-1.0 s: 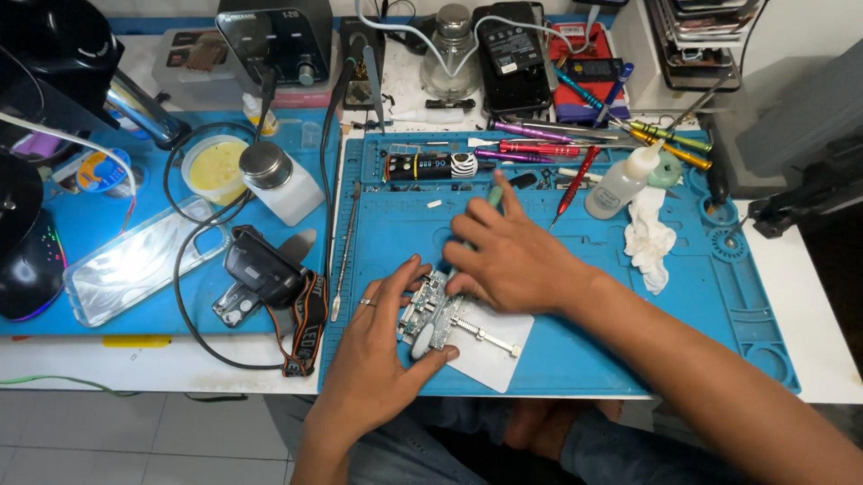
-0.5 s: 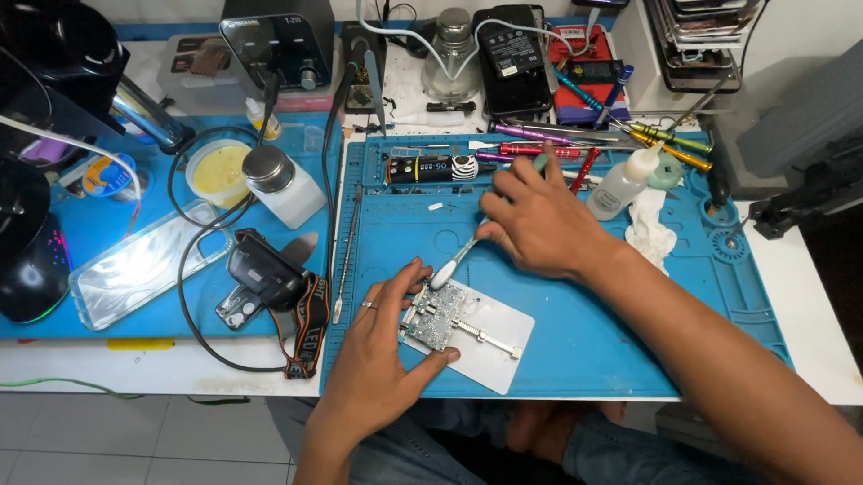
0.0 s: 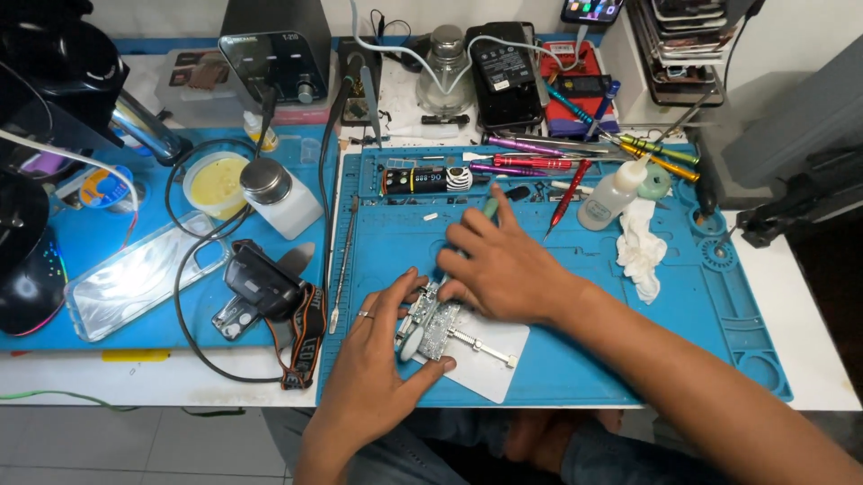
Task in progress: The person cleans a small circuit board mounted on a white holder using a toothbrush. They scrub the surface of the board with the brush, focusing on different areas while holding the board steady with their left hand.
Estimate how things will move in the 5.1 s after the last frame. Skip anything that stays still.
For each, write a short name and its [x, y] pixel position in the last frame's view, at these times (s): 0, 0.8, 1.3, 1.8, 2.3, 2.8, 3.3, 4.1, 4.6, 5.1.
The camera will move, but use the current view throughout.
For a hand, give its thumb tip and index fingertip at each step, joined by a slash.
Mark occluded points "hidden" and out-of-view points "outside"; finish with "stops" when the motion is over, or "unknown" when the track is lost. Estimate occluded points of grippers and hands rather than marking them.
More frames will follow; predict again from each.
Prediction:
green and white toothbrush: [450, 273] [479, 233] [465, 280] [494, 237] [469, 277] [493, 238] [461, 276] [480, 235] [461, 271] [479, 237]
right hand: [434, 295]/[454, 268] [465, 243]/[483, 221] [449, 303]/[467, 274] [480, 250]/[495, 230] [458, 296]/[472, 270] [484, 249]/[500, 232] [446, 296]/[465, 269] [468, 243]/[479, 229] [445, 289]/[459, 271] [467, 248]/[479, 231]

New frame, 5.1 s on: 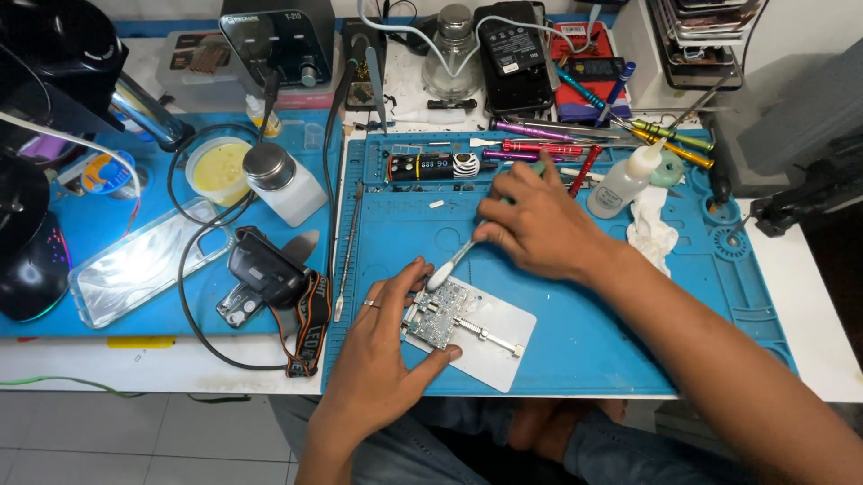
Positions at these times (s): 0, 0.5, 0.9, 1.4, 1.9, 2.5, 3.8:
green and white toothbrush: [485, 226] [463, 261] [484, 236] [485, 259] [483, 250] [475, 272] [466, 267]
right hand: [473, 237]/[485, 220] [451, 280]/[465, 260] [472, 250]/[486, 233] [478, 272]/[489, 252] [476, 263]/[485, 244] [465, 293]/[481, 270] [455, 286]/[470, 261]

